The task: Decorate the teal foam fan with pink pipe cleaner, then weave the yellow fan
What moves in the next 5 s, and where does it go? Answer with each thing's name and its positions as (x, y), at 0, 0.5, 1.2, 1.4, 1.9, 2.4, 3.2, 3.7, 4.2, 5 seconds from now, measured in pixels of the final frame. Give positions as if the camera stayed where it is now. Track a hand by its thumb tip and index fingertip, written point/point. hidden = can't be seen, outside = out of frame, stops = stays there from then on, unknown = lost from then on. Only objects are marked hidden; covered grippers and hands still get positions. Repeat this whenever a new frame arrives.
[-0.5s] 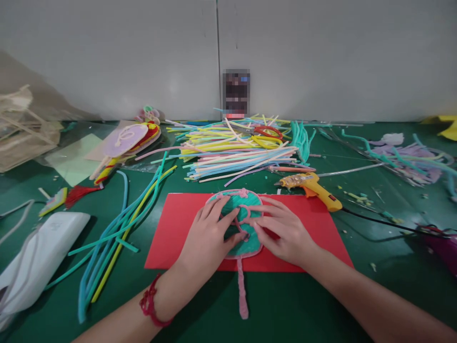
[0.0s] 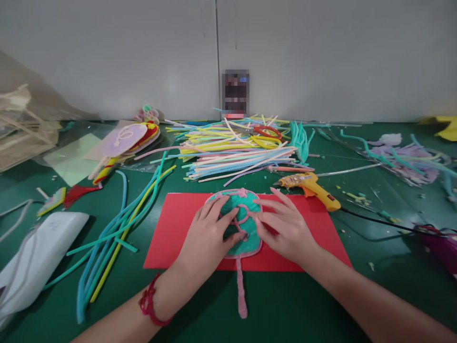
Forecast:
right hand: (259, 220)/(253, 226) (253, 220)/(244, 212) (253, 219)/(246, 213) (256, 217)/(250, 214) (259, 220)/(252, 223) (253, 230)/(243, 234) (259, 219)/(250, 220) (253, 221)/(245, 211) (248, 230)/(240, 210) (258, 220)/(248, 211)

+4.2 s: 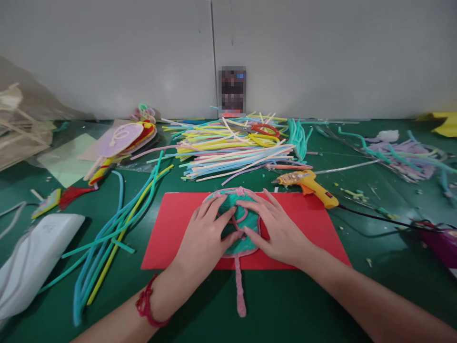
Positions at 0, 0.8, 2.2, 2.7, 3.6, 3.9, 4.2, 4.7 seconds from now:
right hand: (246, 229)/(238, 209) (257, 218)/(246, 210) (258, 217)/(252, 221) (247, 229)/(239, 210) (256, 218)/(249, 217) (255, 222)/(248, 227) (252, 231)/(243, 234) (256, 223)/(251, 228)

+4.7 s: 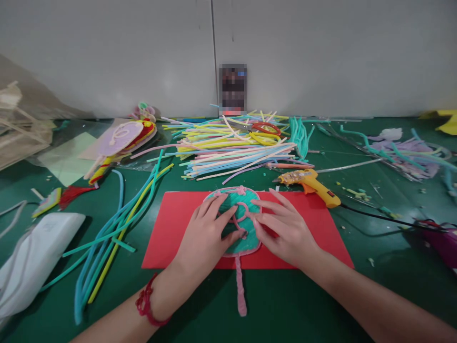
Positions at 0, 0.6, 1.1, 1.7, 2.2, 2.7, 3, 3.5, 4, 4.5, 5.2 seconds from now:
right hand: (257, 222)/(252, 227) (248, 226)/(240, 208) (252, 221)/(241, 207) (250, 222)/(243, 208) (257, 222)/(252, 229) (251, 229)/(244, 234) (255, 222)/(247, 225) (247, 226)/(240, 210) (253, 218)/(247, 213) (257, 218)/(253, 221) (253, 223)/(245, 225)

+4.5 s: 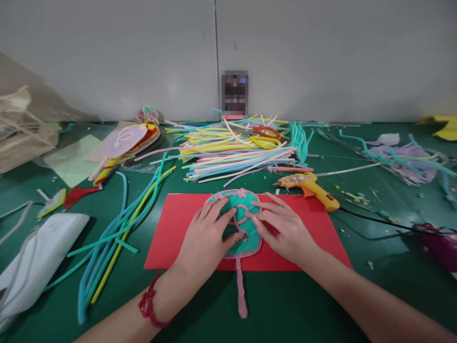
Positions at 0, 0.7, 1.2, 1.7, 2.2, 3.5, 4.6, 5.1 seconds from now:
left hand: (239, 232)/(237, 211) (235, 233)/(234, 211) (233, 231)/(234, 211) (234, 232)/(234, 211) (236, 232)/(235, 211) (238, 232)/(236, 211) (237, 232)/(236, 211) (221, 204)/(226, 199)
right hand: (257, 220)/(253, 224) (254, 225)/(246, 227) (248, 233)/(240, 233) (254, 225)/(245, 229) (252, 217)/(244, 214) (256, 216)/(248, 208) (252, 229)/(245, 234) (267, 212)/(264, 217)

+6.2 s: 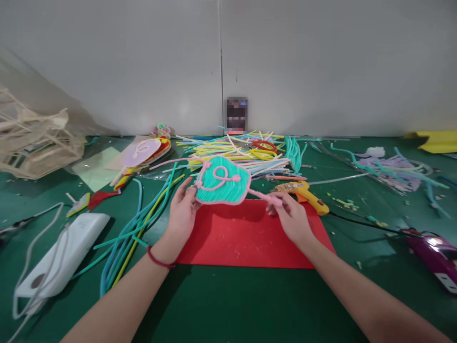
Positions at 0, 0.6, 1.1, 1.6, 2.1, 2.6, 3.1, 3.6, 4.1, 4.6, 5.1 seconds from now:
teal fan with pink pipe cleaner trim and handle: (223, 182) (236, 189) (239, 217) (236, 228) (242, 239) stops
left hand: (197, 186)/(193, 179) (231, 211)/(229, 191) (226, 203)/(223, 191) (230, 209)/(230, 199) (234, 219)/(238, 213) (237, 220)/(241, 213) (237, 222)/(240, 218) (238, 222)/(240, 219) (233, 216)/(239, 212) (244, 210)/(243, 213) (238, 209)/(240, 213)
right hand: (272, 199)/(266, 199) (266, 211)/(263, 204) (269, 208)/(264, 207) (262, 210)/(258, 209) (246, 219)/(247, 217) (247, 218)/(247, 215) (247, 216)/(245, 216) (247, 216)/(245, 218) (248, 218)/(247, 214) stops

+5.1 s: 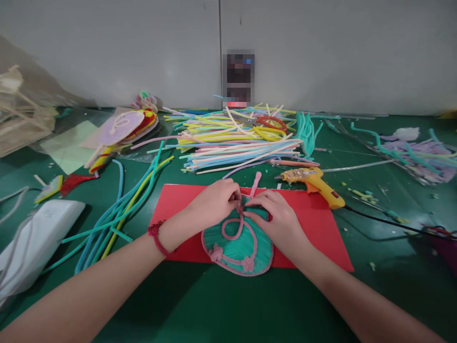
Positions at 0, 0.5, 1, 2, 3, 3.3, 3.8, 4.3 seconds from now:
teal fan with pink pipe cleaner trim and handle: (239, 235) (239, 235) (241, 234) (239, 234) (217, 235) (221, 167) (248, 96) (236, 111)
left hand: (235, 199)/(237, 204) (234, 199)/(237, 205) (244, 233)/(246, 211) (221, 203)/(229, 193) (224, 204)/(229, 196) (223, 114)/(226, 97) (245, 116)/(240, 121) (253, 140)/(245, 139)
right hand: (246, 211)/(247, 208) (246, 211)/(246, 210) (331, 186)/(327, 185) (322, 188)/(323, 185) (328, 182)/(287, 194) (270, 200)/(268, 212) (248, 149)/(242, 168) (240, 164)/(237, 175)

